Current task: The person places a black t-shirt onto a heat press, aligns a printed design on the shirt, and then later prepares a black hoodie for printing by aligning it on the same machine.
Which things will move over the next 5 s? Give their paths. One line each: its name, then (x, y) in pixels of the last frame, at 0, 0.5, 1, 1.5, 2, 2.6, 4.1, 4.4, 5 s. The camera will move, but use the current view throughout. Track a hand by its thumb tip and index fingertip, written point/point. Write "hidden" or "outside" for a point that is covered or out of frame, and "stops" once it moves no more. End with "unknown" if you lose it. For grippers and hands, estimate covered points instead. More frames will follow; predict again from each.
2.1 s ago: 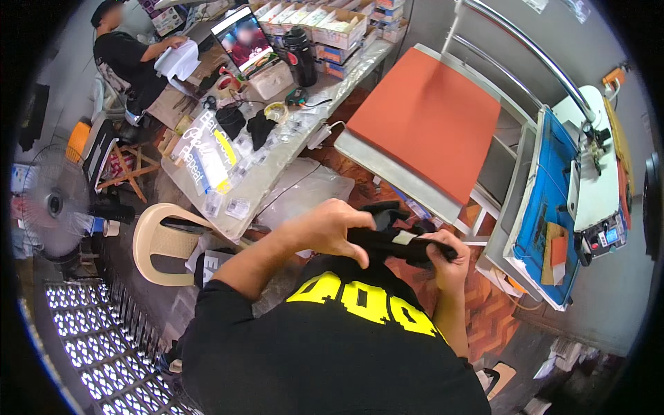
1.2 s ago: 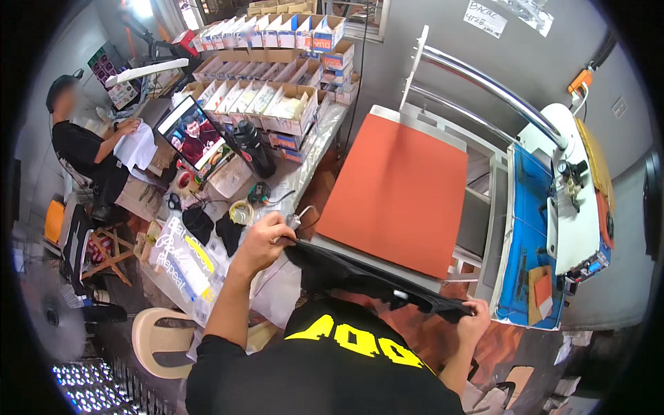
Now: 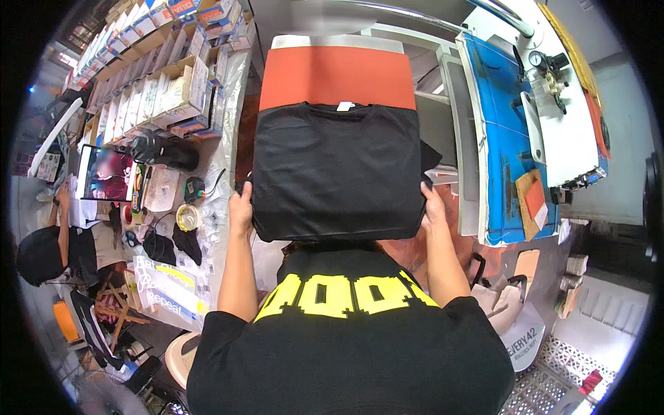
black t-shirt: (337, 171) (342, 178) (343, 174) (343, 174) (343, 174) (341, 191) (337, 186) (339, 189) (340, 191)
small orange rubber pad: (534, 197) (534, 197) (534, 197) (528, 201) (340, 207) (311, 172) hidden hidden hidden
left hand: (244, 181)/(254, 183) (232, 197)/(241, 198) (233, 211)/(241, 217) (235, 188)/(237, 192) (331, 204)/(333, 185) (305, 173)/(301, 165) (329, 124)/(329, 112) (328, 126)/(324, 120) (332, 135)/(333, 124)
right hand: (424, 182)/(412, 180) (438, 206)/(431, 202) (454, 201)/(455, 200) (530, 197)/(534, 202) (344, 195)/(342, 190) (350, 129)/(360, 118) (358, 124)/(359, 118) (360, 128)/(360, 124) (358, 139)/(361, 123)

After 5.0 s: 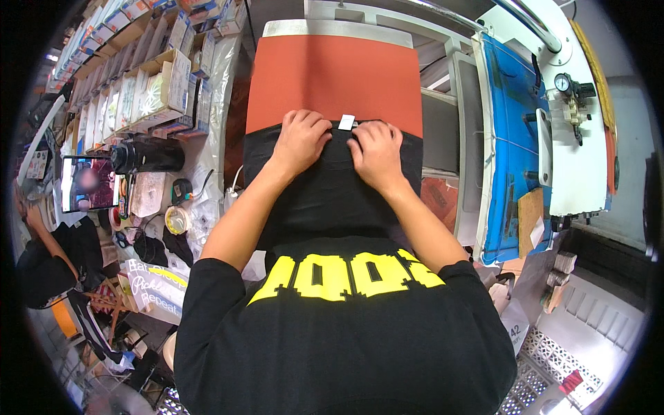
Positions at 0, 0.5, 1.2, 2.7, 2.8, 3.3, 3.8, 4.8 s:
small label transfer with heart logo: hidden hidden hidden hidden hidden (77, 106) (317, 229) (337, 147)
left hand: (327, 138)/(328, 125) (314, 151)/(311, 123) (94, 129)/(96, 127) (87, 127)/(89, 121) (85, 124)/(88, 118) (76, 110)/(76, 107) (311, 217)/(315, 211) (322, 167)/(316, 158)
right hand: (355, 142)/(359, 125) (336, 151)/(343, 126) (349, 154)/(355, 130) (347, 153)/(353, 129) (347, 153)/(353, 129) (342, 151)/(347, 128) (335, 223)/(336, 219) (360, 166)/(366, 158)

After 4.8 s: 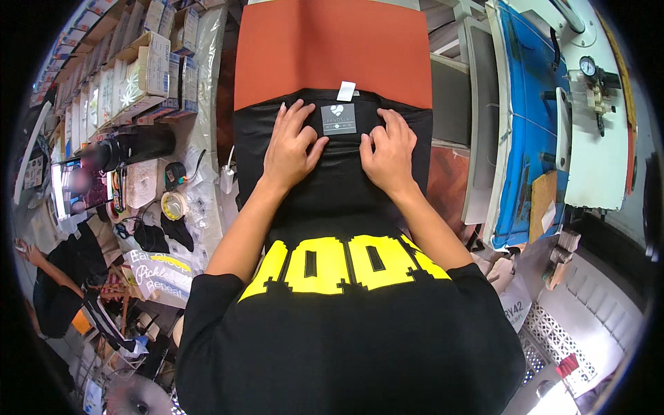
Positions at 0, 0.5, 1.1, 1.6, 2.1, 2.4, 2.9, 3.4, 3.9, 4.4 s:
blue and white heat press head: (555, 127) (555, 127) (555, 127) (555, 127) (555, 127) (555, 133) (486, 103) (357, 106) (333, 134) (331, 133)
black cloth scrap: (177, 233) (177, 233) (177, 233) (177, 233) (177, 233) (177, 233) (177, 233) (177, 233) (177, 233) (172, 220)
left hand: (322, 141)/(315, 132) (325, 141)/(329, 125) (324, 141)/(330, 124) (328, 135)/(331, 123) (320, 136)/(322, 127) (312, 134)/(316, 124) (225, 205)/(226, 200) (284, 230)/(284, 226) (284, 250)/(284, 250) (186, 221)/(183, 222)
right hand: (364, 139)/(371, 130) (361, 145)/(353, 127) (361, 145)/(354, 127) (357, 128)/(355, 122) (578, 203)/(576, 206) (571, 185)/(568, 191) (523, 169)/(522, 177) (425, 182)/(533, 167) (424, 192)/(494, 174) (476, 260)/(483, 276)

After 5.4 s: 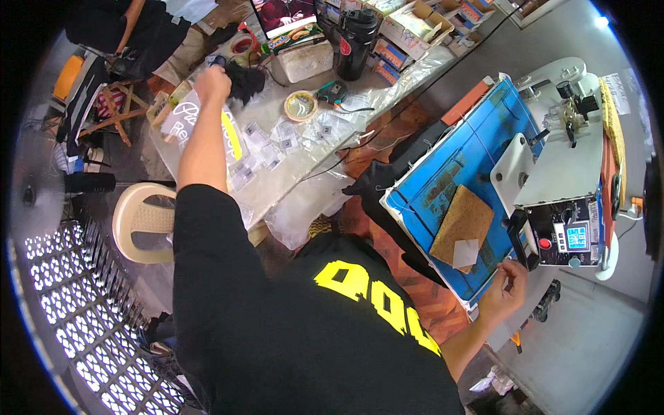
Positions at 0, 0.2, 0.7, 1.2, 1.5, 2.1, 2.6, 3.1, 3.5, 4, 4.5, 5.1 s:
black cloth scrap: (245, 83) (216, 61) (336, 225) (313, 203) stops
rounded black cloth scrap: (238, 75) (218, 51) (333, 226) hidden hidden hidden hidden hidden hidden hidden hidden hidden
left hand: (221, 75)/(223, 72) (190, 47)/(187, 39) (321, 218)/(329, 210) (302, 240)/(300, 238) (327, 252)/(324, 242) (351, 249)/(347, 243) (324, 235)/(316, 236) (317, 235)/(311, 234) (313, 234)/(308, 236) (322, 231)/(317, 230) stops
right hand: (502, 271)/(504, 265) (505, 272)/(506, 267) (509, 237)/(525, 231) (503, 227)/(520, 219) (504, 222)/(514, 223) (504, 218)/(515, 219) (504, 220)/(514, 228) (500, 222)/(513, 228) (499, 221)/(513, 231) (502, 217)/(513, 227) stops

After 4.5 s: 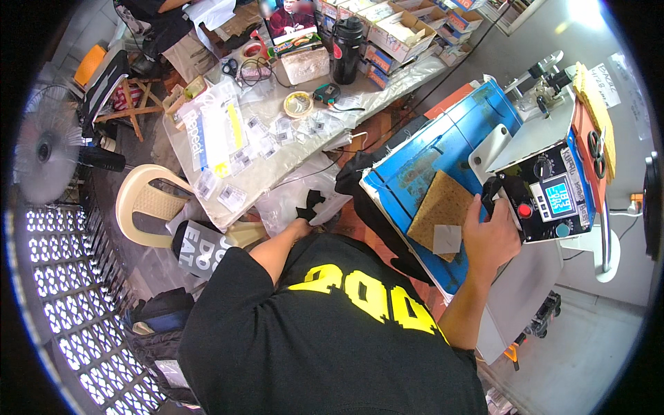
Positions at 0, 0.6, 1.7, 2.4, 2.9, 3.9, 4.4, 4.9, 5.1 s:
black t-shirt: (356, 178) (356, 178) (356, 178) (356, 178) (356, 178) (356, 178) (428, 205) (442, 198) (438, 202)
blue and white heat press head: (486, 168) (485, 166) (486, 166) (525, 210) (551, 253) (535, 294) (549, 292) stops
left hand: (314, 229)/(309, 228) (313, 229)/(308, 230) (313, 229)/(311, 230) (323, 181)/(313, 186) (451, 148)/(456, 138) (535, 285)/(536, 281) (412, 128)/(418, 122) (412, 107)/(410, 104) (400, 110)/(393, 104)
right hand: (481, 196)/(493, 209) (478, 193)/(492, 210) (478, 191)/(490, 214) (511, 257)/(513, 281) (535, 315)/(539, 320) (536, 332)/(536, 339) (502, 253)/(509, 253) (502, 245)/(503, 248) (498, 264)/(499, 269)

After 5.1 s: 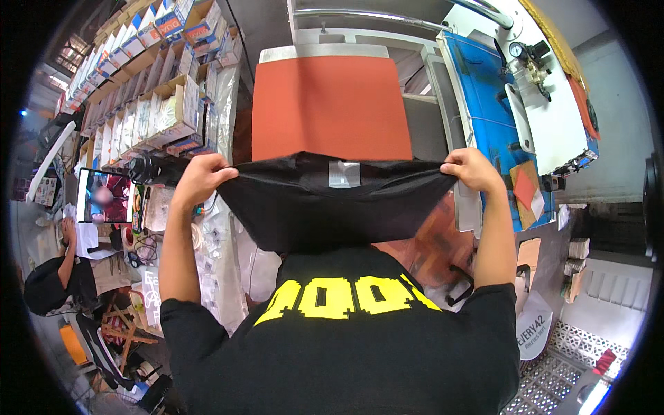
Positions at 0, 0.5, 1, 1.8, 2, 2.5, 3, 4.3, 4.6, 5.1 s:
black t-shirt: (334, 202) (330, 151) (333, 147) (332, 136) (331, 134) (331, 139) (330, 153) (341, 167) (330, 165) (333, 158)
left hand: (232, 172)/(224, 173) (235, 95)/(229, 96) (257, 92)/(251, 85) (244, 51)/(243, 51) (257, 57)/(250, 48) (249, 207)/(256, 205) (245, 237)/(249, 234) (241, 263)/(243, 257) (249, 254)/(253, 252) (239, 213)/(246, 207)
right hand: (443, 169)/(448, 169) (428, 93)/(429, 92) (407, 85)/(407, 85) (409, 48)/(410, 50) (393, 56)/(400, 53) (421, 199)/(409, 201) (428, 219)/(423, 220) (429, 247)/(429, 240) (422, 236)/(420, 235) (423, 200)/(421, 200)

